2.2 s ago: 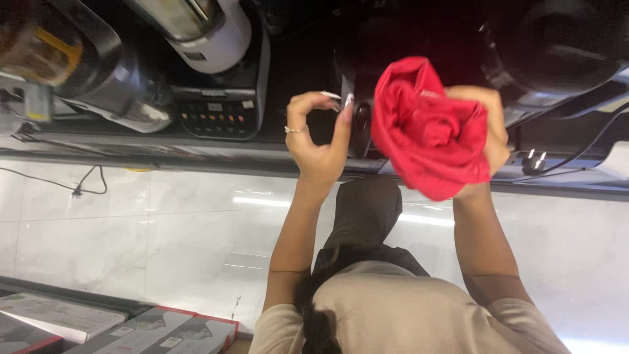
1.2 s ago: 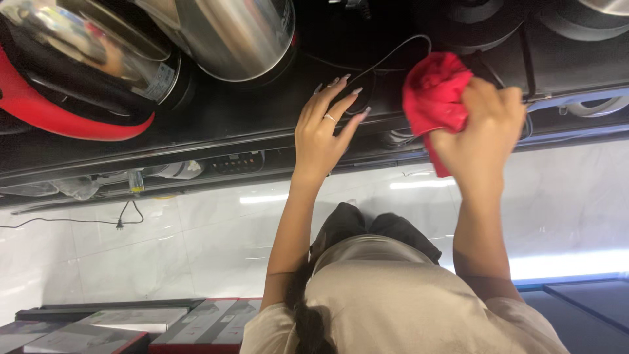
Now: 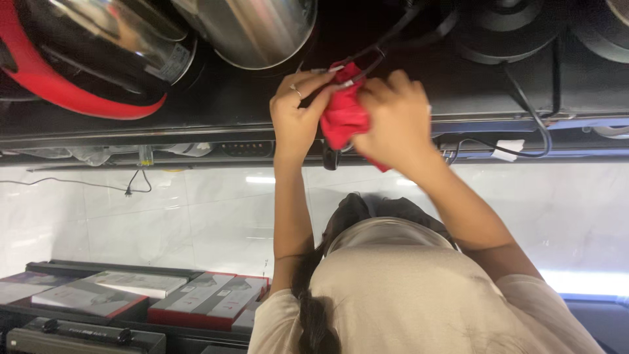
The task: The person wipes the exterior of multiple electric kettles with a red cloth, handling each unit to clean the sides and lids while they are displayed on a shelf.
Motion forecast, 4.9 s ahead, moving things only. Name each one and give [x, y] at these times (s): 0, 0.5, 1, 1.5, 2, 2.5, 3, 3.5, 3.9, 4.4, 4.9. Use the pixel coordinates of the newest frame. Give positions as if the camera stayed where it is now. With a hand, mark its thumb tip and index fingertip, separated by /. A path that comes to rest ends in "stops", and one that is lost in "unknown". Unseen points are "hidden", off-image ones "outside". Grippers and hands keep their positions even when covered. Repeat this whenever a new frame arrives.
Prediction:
red cloth: [343, 110] [314, 128] [295, 125] [314, 124] [283, 125] [332, 138] [451, 117] [393, 103] [371, 102] [401, 91] [367, 109]
black power cord: [381, 45] [387, 67] [387, 67] [387, 67] [387, 67] [387, 67] [387, 67] [398, 23] [389, 35] [382, 34] [377, 36]
left hand: [328, 84]/[327, 68] [241, 110]/[246, 95] [222, 113]/[229, 95] [216, 112]/[222, 95] [219, 108]/[221, 96] [299, 108]/[296, 90] [369, 100]/[358, 91] [362, 70]/[357, 63] [346, 78]/[343, 64] [339, 77]/[337, 67] [342, 77]/[333, 62]
right hand: [361, 128]/[363, 101] [334, 156]/[333, 131] [308, 145]/[310, 128] [316, 144]/[325, 129] [290, 143]/[298, 125] [342, 154]/[348, 134] [447, 128]/[462, 122] [403, 118]/[413, 99] [376, 115]/[381, 94] [406, 102]/[419, 93] [371, 115]/[377, 99]

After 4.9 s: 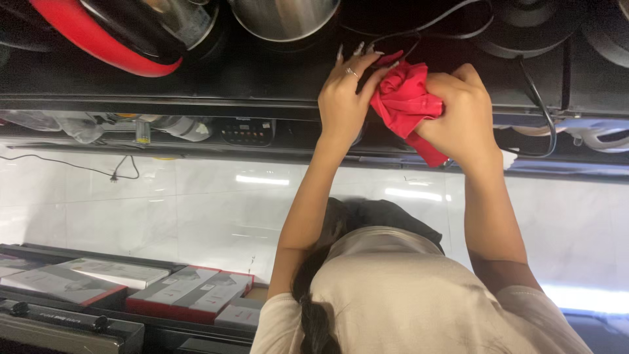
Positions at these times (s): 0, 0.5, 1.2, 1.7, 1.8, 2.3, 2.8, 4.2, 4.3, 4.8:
red cloth: [406, 103] [413, 98] [448, 89] [463, 88] [448, 87] [425, 101] [421, 95] [443, 73] [426, 68] [426, 77]
black power cord: [419, 31] [414, 31] [413, 36] [416, 38] [417, 37] [419, 35] [417, 23] [410, 18] stops
right hand: [410, 110]/[418, 94] [422, 109]/[429, 93] [457, 100]/[465, 92] [463, 94]/[475, 84] [460, 98]/[469, 86] [449, 112]/[454, 99] [441, 105]/[448, 84] [452, 85]/[462, 58] [439, 81]/[447, 54] [444, 87]/[451, 68]

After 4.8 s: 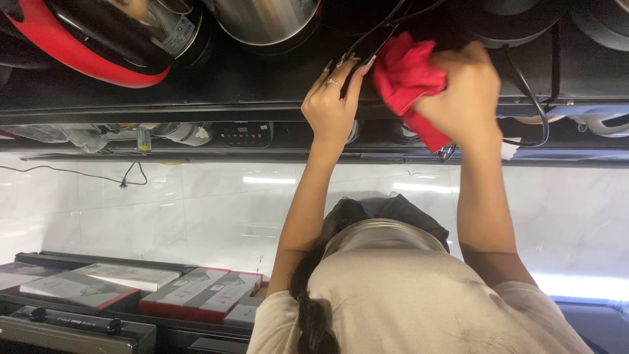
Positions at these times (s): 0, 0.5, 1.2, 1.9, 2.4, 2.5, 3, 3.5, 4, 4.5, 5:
red cloth: [407, 81] [424, 123] [477, 90] [460, 107] [427, 75] [422, 70] [416, 47] outside outside outside outside
steel kettle with black handle: [263, 19] [263, 19] [263, 19] [263, 19] [263, 19] [263, 19] outside outside outside outside outside
black power cord: [391, 24] outside stops
left hand: [362, 68]/[354, 63] [375, 72]/[361, 56] [418, 78]/[385, 50] [405, 78]/[382, 52] [220, 30]/[169, 33] outside outside outside outside outside outside
right hand: [425, 89]/[431, 71] [437, 128]/[444, 114] [485, 99]/[497, 86] [473, 112]/[476, 94] [429, 83]/[435, 64] [423, 77]/[429, 57] [414, 55]/[424, 36] outside outside outside outside

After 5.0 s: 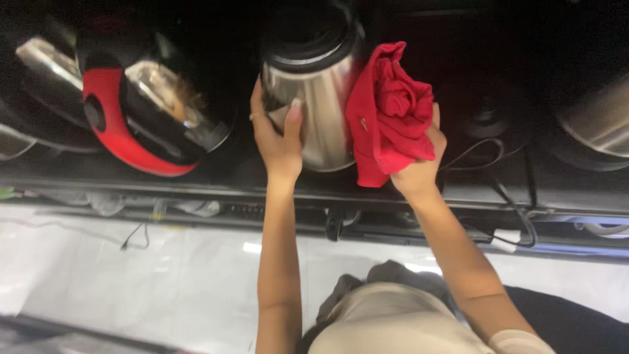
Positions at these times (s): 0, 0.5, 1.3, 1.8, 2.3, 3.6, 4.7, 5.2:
red cloth: [390, 113] [378, 102] [349, 106] [338, 152] [364, 131] [414, 140] [302, 171] [269, 192]
steel kettle with black handle: [313, 90] [311, 93] [296, 85] [295, 78] [301, 84] [330, 94] [304, 106] [311, 113]
left hand: [295, 105]/[261, 75] [298, 110]/[264, 85] [306, 114]/[256, 86] [309, 114]/[247, 84] [321, 121]/[247, 87] [316, 149]/[237, 136] [222, 165]/[239, 157] [225, 164]/[235, 158]
right hand: [372, 138]/[382, 117] [361, 136]/[379, 108] [334, 140]/[350, 115] [330, 168]/[343, 141] [346, 152]/[359, 129] [397, 152]/[412, 140] [294, 188]/[318, 168] [270, 202]/[285, 178]

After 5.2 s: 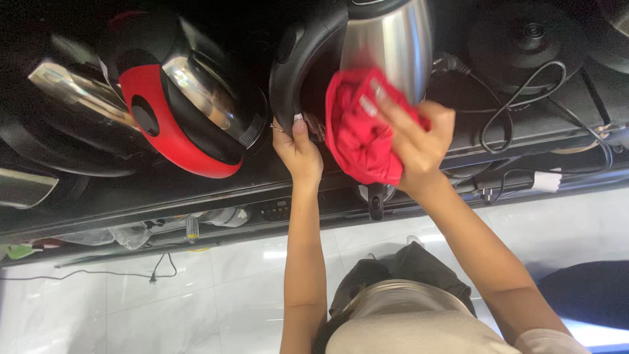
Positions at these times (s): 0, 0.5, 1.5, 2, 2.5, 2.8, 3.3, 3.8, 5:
red cloth: [366, 128] [366, 146] [376, 133] [360, 139] [342, 139] [362, 134] [382, 112] [390, 112] [355, 131]
steel kettle with black handle: [374, 49] [372, 53] [362, 48] [362, 50] [354, 44] [356, 43] [356, 37] [357, 37] [360, 45]
left hand: [298, 118]/[302, 114] [298, 122]/[299, 114] [291, 128]/[296, 122] [290, 129]/[295, 122] [286, 123]/[287, 113] [285, 127]/[290, 121] [300, 144]/[308, 137] stops
right hand: [368, 139]/[384, 108] [368, 157]/[373, 129] [370, 141]/[374, 106] [351, 149]/[359, 119] [336, 158]/[348, 123] [350, 150]/[367, 119] [363, 126]/[386, 88] [370, 133]/[391, 89] [352, 147]/[369, 104]

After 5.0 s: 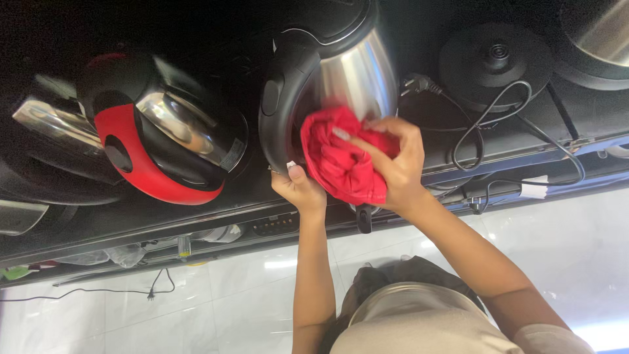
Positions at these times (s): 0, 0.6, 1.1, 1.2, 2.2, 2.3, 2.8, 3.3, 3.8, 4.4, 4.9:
red cloth: [343, 157] [348, 169] [345, 171] [346, 168] [356, 184] [368, 167] [374, 164] [376, 158] [370, 170] [353, 179] [341, 153]
steel kettle with black handle: [344, 71] [344, 72] [341, 71] [340, 71] [341, 83] [340, 84] [339, 86] [347, 83] [349, 81] [347, 83] [340, 75]
left hand: [294, 170]/[299, 157] [294, 172]/[299, 156] [292, 173]/[296, 154] [291, 175]/[297, 158] [292, 189]/[301, 174] [291, 191]/[302, 178] [295, 190]/[302, 175] [300, 189]/[307, 175] [303, 185]/[307, 172] [305, 188]/[303, 164] [301, 190]/[301, 170]
right hand: [341, 172]/[355, 132] [341, 177]/[343, 144] [341, 187]/[349, 156] [341, 182]/[351, 154] [363, 189]/[360, 169] [361, 179]/[373, 157] [362, 173]/[382, 141] [362, 167]/[389, 133] [365, 176]/[372, 148] [358, 191]/[363, 164] [330, 177]/[350, 124]

